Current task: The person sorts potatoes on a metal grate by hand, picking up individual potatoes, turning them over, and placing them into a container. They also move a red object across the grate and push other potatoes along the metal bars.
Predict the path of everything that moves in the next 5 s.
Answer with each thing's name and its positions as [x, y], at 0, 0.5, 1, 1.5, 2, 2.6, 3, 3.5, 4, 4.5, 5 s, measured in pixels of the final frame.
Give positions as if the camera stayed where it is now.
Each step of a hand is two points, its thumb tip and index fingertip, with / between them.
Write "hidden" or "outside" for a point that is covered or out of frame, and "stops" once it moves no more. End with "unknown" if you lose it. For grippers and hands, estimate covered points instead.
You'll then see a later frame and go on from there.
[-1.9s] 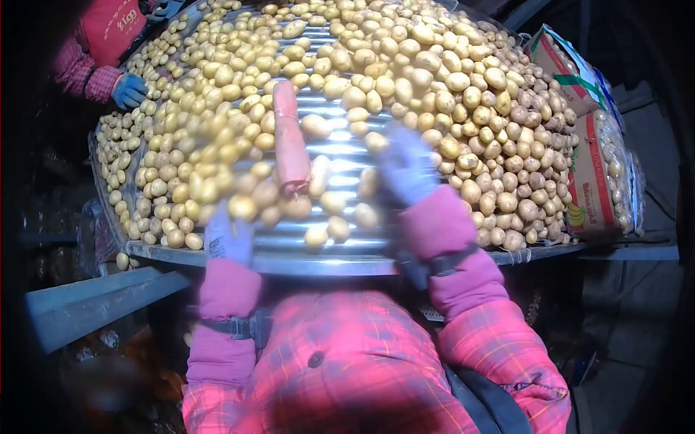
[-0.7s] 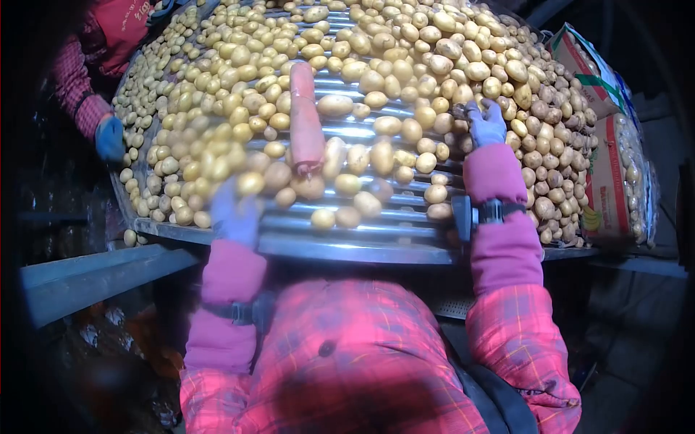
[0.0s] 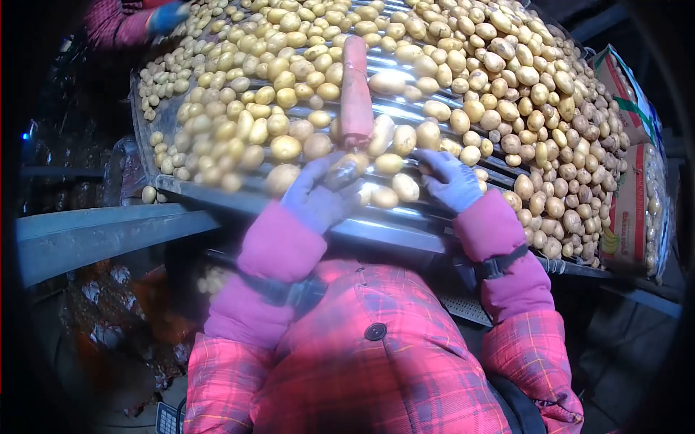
red rolled bundle: [355, 92] [355, 92] [355, 86] [362, 58] [360, 62] [461, 109] [412, 85] [413, 118] hidden hidden hidden
round brownish potato: hidden [298, 193] [268, 199] [210, 307] hidden hidden hidden hidden hidden hidden hidden
round yellow potato: hidden hidden [288, 181] [211, 292] hidden hidden hidden hidden hidden hidden hidden
large oblong potato: [388, 84] [388, 84] [388, 84] [388, 84] [388, 84] [388, 84] [388, 84] [388, 84] [388, 84] [388, 84] [318, 116]
left hand: [318, 163]/[342, 155] [277, 160]/[312, 154] [243, 172]/[274, 155] [194, 299]/[194, 288] [137, 263]/[142, 254] [214, 216]/[232, 199] [275, 168]/[264, 147] [277, 169]/[262, 146] [277, 170]/[263, 147] [276, 167]/[259, 145] [317, 158]/[302, 138]
right hand: [423, 180]/[414, 154] [379, 175]/[374, 151] [352, 99]/[356, 81] [341, 82]/[338, 41] [349, 93]/[339, 45] [457, 140]/[457, 106] [423, 129]/[412, 89] [433, 152]/[435, 120] [440, 103]/[439, 79] [356, 89]/[351, 63] [331, 127]/[321, 103]

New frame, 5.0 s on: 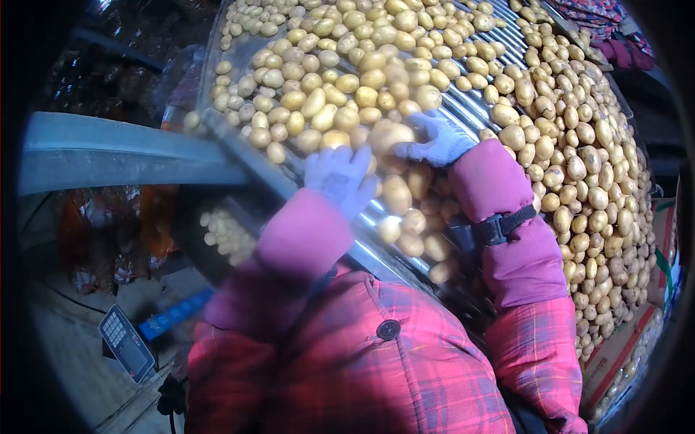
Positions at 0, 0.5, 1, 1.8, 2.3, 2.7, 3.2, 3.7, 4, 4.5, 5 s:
large oblong potato: [391, 138] [408, 118] [352, 162] [285, 206] [225, 242] [210, 268] [133, 239] hidden hidden hidden hidden
round tan potato: hidden [343, 140] [323, 140] [245, 190] [202, 231] [197, 264] [125, 249] hidden hidden hidden hidden
round brownish potato: hidden hidden [334, 185] [262, 227] [218, 260] [209, 283] [135, 247] hidden hidden hidden hidden
oval golden potato: [396, 195] [396, 195] [389, 186] [376, 170] [254, 205] [259, 218] [259, 239] [261, 223] [261, 188] [268, 175] [276, 161]
left hand: [370, 179]/[365, 152] [322, 135]/[343, 125] [296, 136]/[346, 130] [214, 186]/[275, 167] [176, 236]/[221, 208] [184, 270]/[203, 254] [136, 251]/[144, 236] [237, 201]/[264, 194] [253, 154]/[274, 155] [333, 197]/[321, 166] [258, 117]/[298, 126]
right hand: [398, 156]/[401, 123] [416, 119]/[400, 110] [336, 172]/[344, 125] [376, 179]/[374, 152] [257, 206]/[255, 183] [253, 221]/[264, 199] [260, 246]/[270, 223] [280, 220]/[278, 190] [420, 158]/[419, 146] [384, 168]/[381, 135] [344, 158]/[337, 125]

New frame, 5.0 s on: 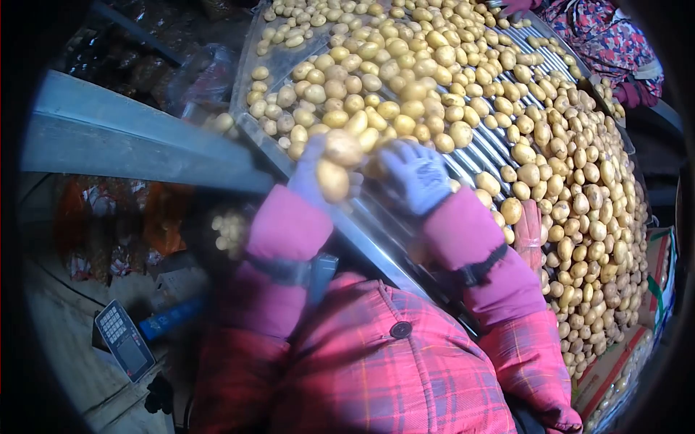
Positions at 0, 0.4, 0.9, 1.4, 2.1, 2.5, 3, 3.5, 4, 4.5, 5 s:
oval golden potato: [332, 180] [324, 195] [249, 256] hidden hidden hidden hidden hidden hidden hidden hidden
oval tan potato: [343, 148] [329, 156] [243, 228] hidden hidden hidden hidden hidden hidden hidden hidden
round yellow potato: hidden [378, 172] [353, 182] [361, 177] [371, 171] [372, 175] [371, 178] [364, 182] [347, 161] [349, 168] [352, 173]
oval tan potato: hidden hidden hidden hidden hidden hidden hidden [378, 152] [343, 133] [345, 139] [353, 145]
oval golden potato: hidden hidden hidden hidden hidden [409, 105] [409, 105] [409, 106] [372, 142] [376, 152] [384, 159]
left hand: [320, 135]/[353, 149] [297, 151]/[342, 156] [220, 230]/[248, 221] [210, 243]/[222, 233] [388, 169]/[388, 149] [368, 147]/[387, 151] [373, 153]/[389, 155] [367, 137]/[391, 141] [329, 122]/[363, 120] [340, 129]/[365, 120] [340, 131]/[376, 130]
right hand: [388, 183]/[386, 152] [382, 187]/[384, 159] [349, 190]/[344, 174] [433, 145]/[442, 134] [424, 109]/[430, 92] [403, 155]/[395, 129] [430, 123]/[432, 107] [407, 112]/[412, 100] [412, 78]/[415, 61] [374, 112]/[377, 102] [396, 57]/[400, 57]

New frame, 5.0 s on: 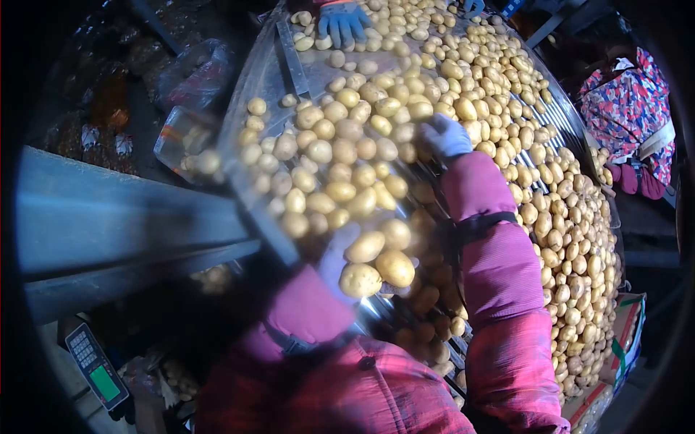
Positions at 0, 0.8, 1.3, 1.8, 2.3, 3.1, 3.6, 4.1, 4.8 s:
round yellow potato: [359, 280] [328, 297] hidden hidden hidden hidden hidden hidden hidden
oval tan potato: [365, 246] [329, 262] hidden hidden hidden hidden hidden hidden hidden
oval golden potato: [395, 268] [364, 282] hidden hidden hidden hidden hidden hidden hidden
pale yellow potato: [395, 233] [358, 248] hidden hidden hidden hidden hidden hidden hidden
yellow potato: hidden [431, 157] [304, 319] [200, 300] hidden hidden hidden hidden hidden
left hand: [353, 230]/[391, 229] [299, 254]/[334, 226] [195, 310]/[209, 299] [176, 284]/[181, 280] [258, 292]/[275, 275] [369, 321]/[377, 303] [334, 251]/[326, 249] [332, 236]/[319, 239] [326, 254]/[336, 238]
right hand: [421, 125]/[423, 124] [425, 135]/[416, 124] [314, 333]/[296, 302] [275, 351]/[270, 325] [422, 311]/[426, 291] [407, 176]/[414, 148] [400, 219]/[394, 202] [334, 151]/[342, 131] [387, 149]/[385, 145]

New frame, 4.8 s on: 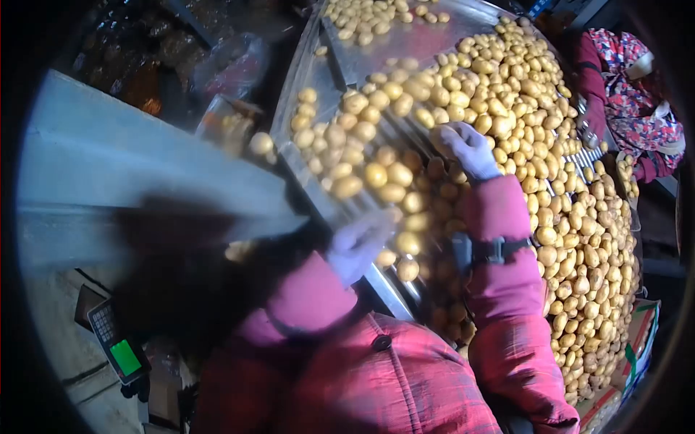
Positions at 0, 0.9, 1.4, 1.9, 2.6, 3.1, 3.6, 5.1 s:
round tan potato: hidden [338, 223] [371, 203] [379, 201] [319, 289] hidden hidden hidden
blemished tan potato: hidden [345, 257] [370, 236] [375, 233] [319, 317] hidden hidden hidden
plump tan potato: hidden [409, 176] [396, 221] [403, 220] [343, 304] hidden hidden hidden
oblong pale potato: hidden hidden hidden [413, 197] [345, 278] hidden hidden hidden
left hand: [377, 225]/[385, 213] [324, 205]/[365, 207] [352, 194]/[388, 188] [369, 177]/[409, 185] [307, 278]/[342, 256] [210, 288]/[226, 282] [264, 298]/[263, 285] [438, 261]/[438, 238]
right hand: [434, 136]/[431, 133] [397, 195]/[403, 169] [444, 164]/[442, 145] [470, 146]/[476, 136] [360, 194]/[347, 170] [348, 198]/[337, 173] [373, 277]/[376, 244] [497, 253]/[495, 237]

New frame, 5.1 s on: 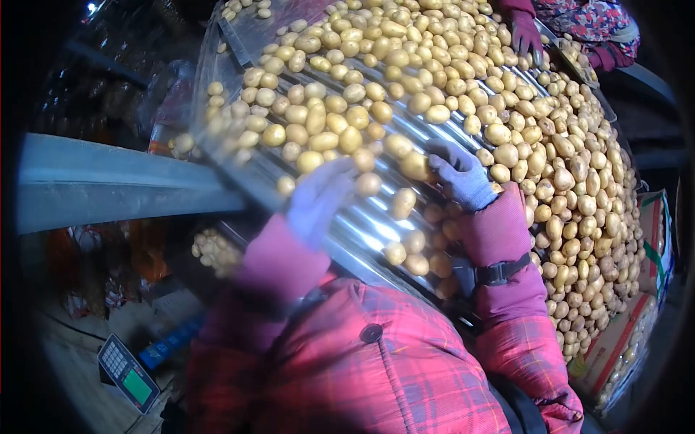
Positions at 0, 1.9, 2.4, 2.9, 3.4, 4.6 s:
oval yellow potato: hidden [276, 130] [289, 142] [267, 120] [276, 130] [232, 306]
round brownish potato: hidden [281, 104] [289, 116] [265, 97] [275, 103] [213, 286]
oblong yellow potato: hidden hidden hidden hidden [294, 110] [236, 288]
left hand: [345, 182]/[348, 163] [262, 103]/[294, 97] [258, 119]/[286, 105] [241, 94]/[282, 75] [258, 102]/[283, 97] [208, 289]/[216, 286]
right hand: [428, 159]/[424, 146] [299, 62]/[296, 55] [357, 90]/[347, 71] [328, 51]/[326, 39] [293, 52]/[296, 37] [236, 267]/[215, 232]

